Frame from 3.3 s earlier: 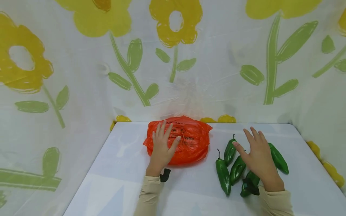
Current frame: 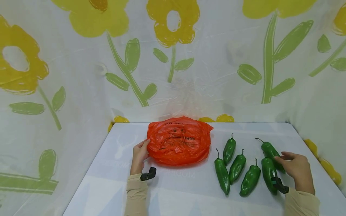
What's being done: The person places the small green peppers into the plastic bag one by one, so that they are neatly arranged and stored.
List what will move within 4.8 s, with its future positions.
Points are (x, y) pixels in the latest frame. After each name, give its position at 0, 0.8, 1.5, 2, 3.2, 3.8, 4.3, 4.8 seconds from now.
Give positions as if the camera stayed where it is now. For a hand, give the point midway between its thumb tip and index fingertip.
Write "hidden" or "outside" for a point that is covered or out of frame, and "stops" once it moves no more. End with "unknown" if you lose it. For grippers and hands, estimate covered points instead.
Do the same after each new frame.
small green pepper: (272, 155) (272, 157) (273, 153) (269, 149) (250, 145) (240, 144) (226, 140) (212, 137)
right hand: (281, 156) (279, 157) (280, 153) (277, 148) (258, 145) (246, 143) (233, 139) (221, 136)

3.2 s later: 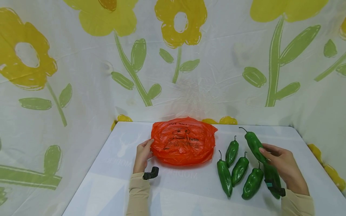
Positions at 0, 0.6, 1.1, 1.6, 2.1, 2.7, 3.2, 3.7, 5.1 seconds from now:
small green pepper: (256, 147) (248, 145) (235, 141) (221, 138) (209, 135) (197, 135) (189, 137) (182, 137) (172, 138)
right hand: (261, 147) (250, 145) (237, 141) (225, 137) (213, 135) (201, 134) (192, 136) (184, 137) (173, 139)

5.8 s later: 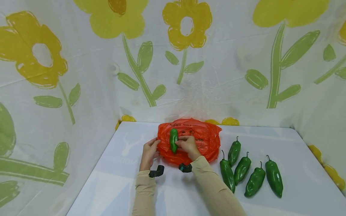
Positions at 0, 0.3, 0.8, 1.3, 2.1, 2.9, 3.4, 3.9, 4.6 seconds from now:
right hand: (175, 141) (175, 142) (174, 144) (173, 145) (173, 145) (178, 139) (183, 134) (198, 131) (246, 134)

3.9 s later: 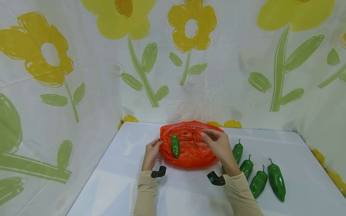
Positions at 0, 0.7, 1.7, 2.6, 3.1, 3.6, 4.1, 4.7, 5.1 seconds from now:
small green pepper: (276, 181) (276, 181) (276, 181) (276, 181) (276, 181) (276, 180) (276, 180) (277, 177) (277, 173)
right hand: (201, 133) (249, 136) (276, 147) (283, 158) (279, 167) (278, 174) (279, 179) (280, 176) (281, 171)

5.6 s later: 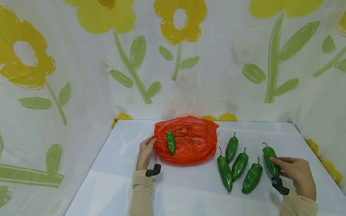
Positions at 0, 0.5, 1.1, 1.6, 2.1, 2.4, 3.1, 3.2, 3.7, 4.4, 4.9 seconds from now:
small green pepper: (271, 163) (269, 159) (264, 154) (258, 151) (250, 147) (243, 144) (222, 136) (220, 136) (211, 134) (198, 133) (191, 134)
right hand: (276, 160) (273, 156) (268, 151) (263, 147) (253, 143) (247, 140) (224, 131) (221, 132) (212, 130) (198, 129) (191, 130)

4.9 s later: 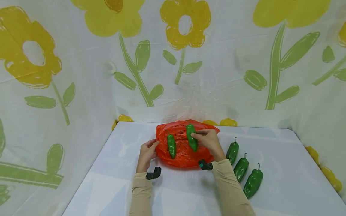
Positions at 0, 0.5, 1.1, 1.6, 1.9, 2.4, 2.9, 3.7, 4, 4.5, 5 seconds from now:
small green pepper: (192, 137) (187, 139) (184, 142) (181, 143) (181, 143) (180, 145) stops
right hand: (192, 134) (187, 136) (184, 138) (182, 140) (181, 140) (179, 142) stops

